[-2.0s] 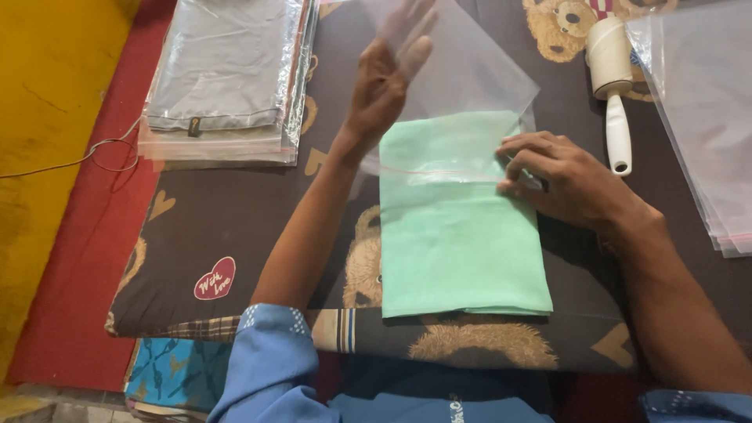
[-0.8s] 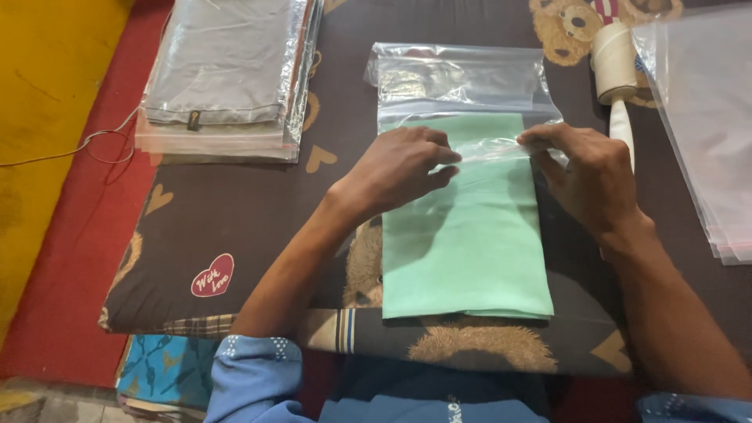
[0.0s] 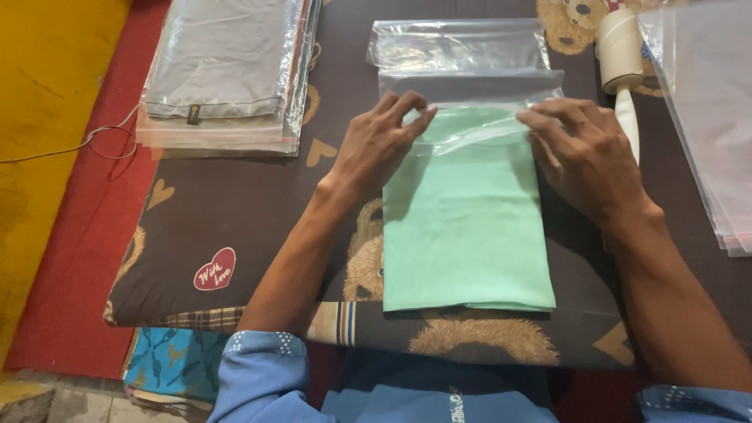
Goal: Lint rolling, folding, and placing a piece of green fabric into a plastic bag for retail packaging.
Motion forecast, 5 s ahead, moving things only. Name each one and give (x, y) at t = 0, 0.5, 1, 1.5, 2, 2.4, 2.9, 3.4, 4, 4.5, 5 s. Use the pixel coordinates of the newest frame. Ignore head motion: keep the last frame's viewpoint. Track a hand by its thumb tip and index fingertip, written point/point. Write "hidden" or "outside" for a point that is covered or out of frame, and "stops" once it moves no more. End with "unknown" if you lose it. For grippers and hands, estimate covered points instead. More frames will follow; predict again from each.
clear plastic zip bag: (465, 85) (455, 66) (448, 54) (452, 55) (456, 57) (453, 55) (443, 64) (432, 62) (443, 69) (448, 83) (453, 76)
left hand: (407, 128)/(434, 108) (376, 110)/(405, 83) (388, 116)/(405, 80) (383, 124)/(409, 98) (384, 135)/(410, 100) (386, 135)/(409, 97) (393, 153)/(417, 129) (444, 137)/(447, 119) (490, 117)/(488, 117) (494, 142)/(493, 147) (377, 140)/(360, 145)
right hand: (533, 139)/(522, 111) (534, 126)/(539, 100) (504, 143)/(513, 131) (519, 145)/(516, 128) (517, 147)/(524, 140) (524, 132)/(524, 118) (521, 133)/(525, 119) (529, 122)/(551, 106) (527, 123)/(556, 104) (520, 108)/(549, 82) (544, 129)/(537, 116)

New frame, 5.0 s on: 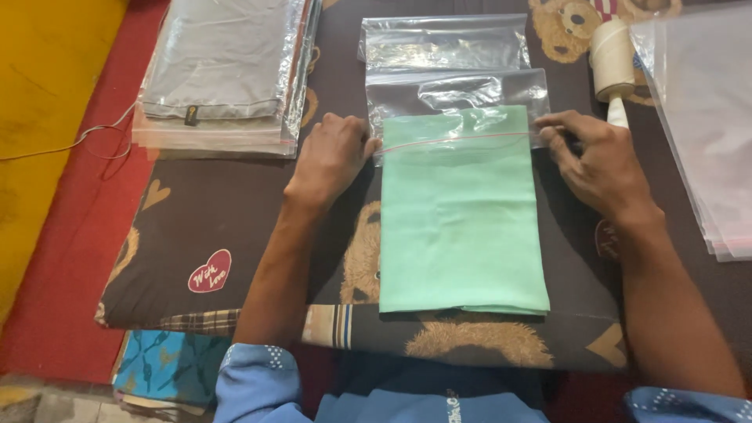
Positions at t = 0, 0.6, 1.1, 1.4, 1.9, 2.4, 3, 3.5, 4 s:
folded mint green fabric: (458, 209) (458, 209) (458, 209) (458, 209) (458, 209) (458, 209) (458, 209) (457, 211) (448, 170)
clear plastic zip bag: (454, 82) (457, 85) (454, 88) (452, 93) (453, 100) (450, 106) (452, 115) (451, 115) (444, 114)
left hand: (377, 144)/(360, 148) (382, 145)/(367, 132) (382, 149)/(369, 147) (379, 156)/(372, 144) (385, 173)/(378, 159) (371, 172)/(367, 164) (425, 184)/(413, 147) (441, 181)/(449, 171) (452, 170)/(455, 170)
right hand: (541, 136)/(535, 123) (548, 153)/(551, 150) (558, 153)/(562, 147) (539, 161)/(550, 150) (554, 165)/(567, 154) (535, 185)/(547, 177) (557, 161)/(569, 149) (434, 224)/(444, 194) (443, 175)/(436, 137)

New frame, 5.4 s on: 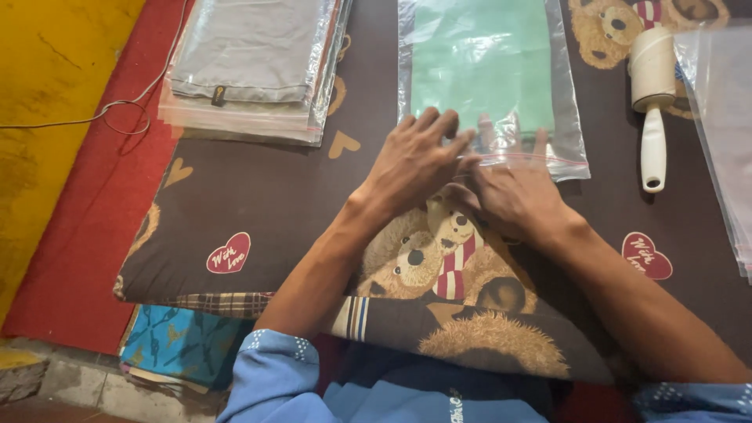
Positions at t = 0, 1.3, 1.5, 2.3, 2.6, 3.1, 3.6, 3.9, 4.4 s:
left hand: (474, 164)/(470, 131) (390, 163)/(384, 157) (391, 160)/(385, 158) (403, 164)/(403, 157) (398, 158)/(396, 162) (408, 168)/(413, 167) (419, 162)/(413, 154) (423, 174)/(429, 156) (428, 165)/(419, 160)
right hand: (445, 192)/(441, 143) (577, 172)/(578, 158) (566, 176)/(569, 167) (547, 174)/(553, 176) (557, 172)/(551, 163) (535, 178)/(538, 173) (544, 172)/(534, 160) (528, 182)/(533, 170) (532, 171)/(533, 173)

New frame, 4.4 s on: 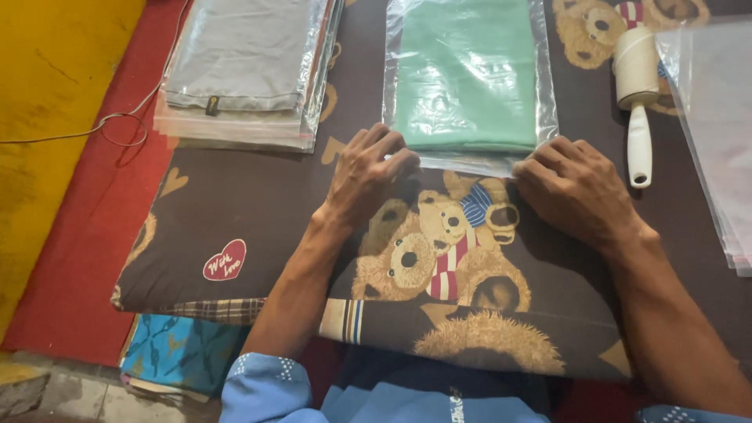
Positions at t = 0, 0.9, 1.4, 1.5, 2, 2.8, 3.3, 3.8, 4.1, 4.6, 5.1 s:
folded mint green fabric: (465, 71) (451, 80) (456, 106) (457, 135) (470, 160) (479, 145) (479, 141) (479, 148) (478, 142) (486, 144) (483, 149)
clear plastic zip bag: (469, 78) (452, 92) (459, 123) (462, 153) (473, 180) (479, 164) (481, 159) (478, 168) (476, 163) (486, 165) (486, 168)
left hand: (419, 169)/(410, 164) (389, 170)/(382, 160) (409, 241)/(407, 229) (390, 271)/(409, 262) (394, 163)/(374, 139) (393, 133)/(401, 124) (400, 129)/(399, 133) (400, 137)/(405, 125) (397, 132)/(408, 111) (384, 123)/(393, 135) (389, 98)/(398, 67)
right hand: (521, 173)/(522, 175) (599, 162)/(598, 151) (552, 166)/(565, 166) (561, 154)/(576, 159) (551, 166)/(557, 143) (564, 146)/(561, 134) (544, 141)/(560, 142) (555, 160)/(563, 146) (554, 151)/(558, 126) (559, 129)/(570, 119) (606, 110)/(587, 91)

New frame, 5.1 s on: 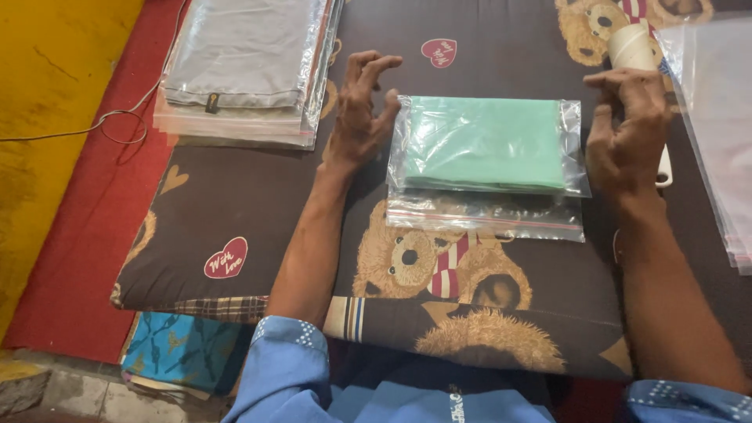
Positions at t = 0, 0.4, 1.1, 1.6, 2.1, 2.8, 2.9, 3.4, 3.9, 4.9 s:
left hand: (389, 91)/(398, 60) (479, 139)/(474, 91) (480, 152)/(477, 108) (478, 157)/(477, 111) (479, 152)/(465, 101) (407, 139)/(422, 113) (411, 133)/(421, 116) (391, 89)/(392, 105) (496, 166)/(483, 109) (425, 105)/(416, 69)
right hand: (608, 103)/(589, 84) (482, 133)/(485, 93) (479, 142)/(480, 105) (479, 145)/(480, 109) (481, 142)/(484, 106) (561, 139)/(545, 113) (560, 137)/(547, 116) (576, 108)/(585, 91) (488, 165)/(475, 123) (511, 137)/(522, 96)

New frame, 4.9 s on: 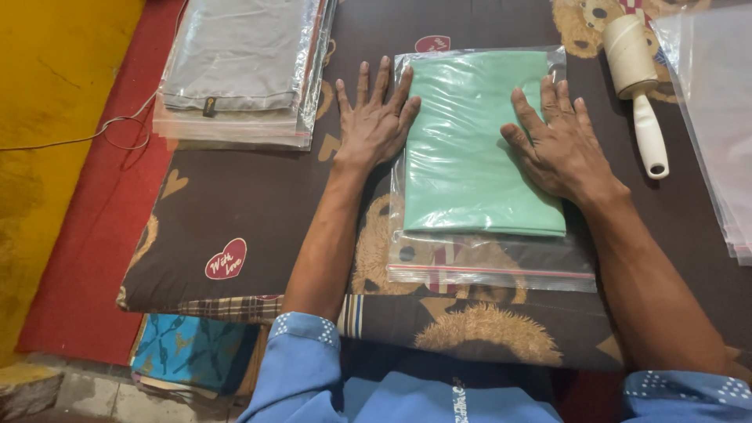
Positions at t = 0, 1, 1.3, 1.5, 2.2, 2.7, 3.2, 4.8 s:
folded mint green fabric: (483, 140) (484, 136) (462, 129) (419, 122) (213, 48) (232, 41) stops
clear plastic zip bag: (486, 161) (488, 156) (460, 149) (417, 141) (209, 65) (228, 61) stops
left hand: (418, 100)/(409, 64) (411, 131)/(399, 129) (394, 101)/(390, 103) (356, 93)/(349, 96) (253, 59)/(243, 43) (313, 89)/(286, 49) (314, 89)/(286, 48) (447, 130)/(435, 87)
right hand: (504, 130)/(515, 88) (557, 131)/(573, 128) (539, 137)/(547, 126) (491, 135)/(499, 122) (371, 116)/(370, 81) (431, 157)/(429, 131) (431, 157)/(429, 133) (727, 89)/(720, 121)

